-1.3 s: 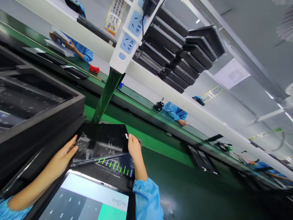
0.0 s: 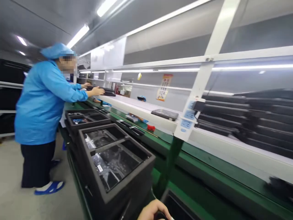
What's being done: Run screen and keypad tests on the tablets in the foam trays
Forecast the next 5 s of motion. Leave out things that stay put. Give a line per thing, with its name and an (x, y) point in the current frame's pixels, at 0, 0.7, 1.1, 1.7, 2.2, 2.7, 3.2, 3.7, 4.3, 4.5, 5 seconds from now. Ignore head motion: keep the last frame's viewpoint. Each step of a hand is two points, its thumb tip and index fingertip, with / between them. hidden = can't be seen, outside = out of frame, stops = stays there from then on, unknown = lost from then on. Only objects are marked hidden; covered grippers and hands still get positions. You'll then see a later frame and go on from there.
left hand: (160, 215)/(170, 213) outside/(150, 211) outside/(147, 209) outside/(149, 214) outside/(143, 209) outside/(142, 210) outside/(146, 212) outside/(148, 216) outside outside (147, 213)/(150, 210)

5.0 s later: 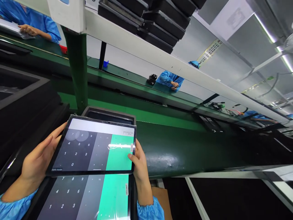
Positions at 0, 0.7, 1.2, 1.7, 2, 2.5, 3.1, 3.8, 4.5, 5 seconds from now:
black tablet with white sticker: (95, 145) (100, 146) (100, 146) (99, 147) (98, 146) (94, 143) (137, 119) (137, 110) stops
black foam tray with two tablets: (93, 175) (93, 175) (93, 175) (93, 175) (93, 175) (93, 175) (93, 175) (93, 175) (97, 151) (94, 153)
left hand: (55, 131)/(68, 124) (72, 142)/(71, 124) (75, 142)/(70, 122) (68, 140)/(75, 128) (70, 140)/(76, 128) (64, 135)/(70, 127) (73, 135)/(82, 122) (66, 174)/(80, 157) (86, 198)/(103, 180) unknown
right hand: (128, 153)/(132, 136) (134, 146)/(135, 136) (135, 145)/(136, 137) (135, 145)/(135, 137) (135, 144)/(135, 136) (129, 162)/(133, 135) (149, 133)/(153, 126) (160, 106)/(154, 104) (134, 171)/(138, 159) (127, 185)/(137, 163)

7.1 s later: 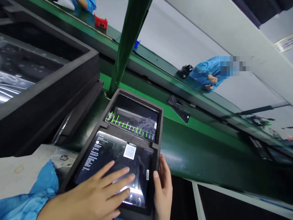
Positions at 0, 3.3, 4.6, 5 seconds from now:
black foam tray with two tablets: (128, 137) (170, 105) stops
left hand: (114, 198)/(130, 186) (108, 135)/(109, 125) (106, 130)/(109, 131) (105, 132)/(108, 130)
right hand: (156, 169)/(162, 157) (170, 129)/(168, 124) (151, 179)/(150, 169) (97, 215)/(99, 185)

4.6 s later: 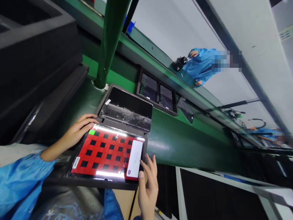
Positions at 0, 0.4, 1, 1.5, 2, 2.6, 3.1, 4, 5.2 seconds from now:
left hand: (93, 123)/(97, 124) (91, 126)/(96, 124) (91, 125)/(95, 124) (90, 126)/(95, 124) (89, 126)/(94, 124) (88, 126)/(93, 124) (89, 126)/(94, 124) (88, 126)/(94, 125) (121, 92)/(119, 92)
right hand: (141, 172)/(139, 162) (83, 212)/(84, 182) (87, 208)/(91, 181) (135, 155)/(134, 145) (140, 169)/(138, 157) (137, 164)/(133, 158) (144, 151)/(140, 142) (137, 165)/(135, 154) (147, 157)/(145, 149)

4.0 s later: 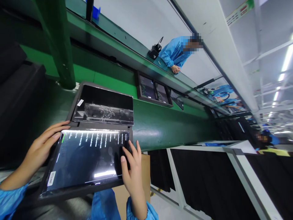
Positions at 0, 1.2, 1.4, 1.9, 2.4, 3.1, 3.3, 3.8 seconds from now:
left hand: (60, 132)/(68, 129) (94, 88)/(93, 88) (95, 88)/(94, 89) (94, 88)/(96, 88) (91, 87)/(93, 85) (87, 90)/(88, 84) stops
right hand: (123, 158)/(121, 148) (132, 147)/(130, 140) (132, 139)/(128, 132) (131, 126)/(137, 116) (134, 126)/(136, 116) (120, 120)/(117, 110) (112, 113)/(108, 108) (135, 110)/(138, 105)

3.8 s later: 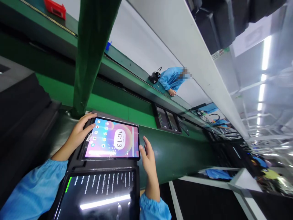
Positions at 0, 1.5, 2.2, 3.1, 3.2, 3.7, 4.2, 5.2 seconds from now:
left hand: (94, 124)/(96, 116) (95, 120)/(98, 117) (97, 121)/(98, 117) (109, 130)/(112, 127) (112, 133)/(116, 128) (114, 128)/(119, 123) (90, 119)/(94, 115) (95, 121)/(94, 113)
right hand: (141, 145)/(142, 137) (136, 139)/(138, 131) (129, 156)/(124, 149) (130, 159)/(123, 155) (132, 159)/(125, 153) (133, 157)/(127, 153) (128, 155)/(123, 147) (137, 176)/(143, 163)

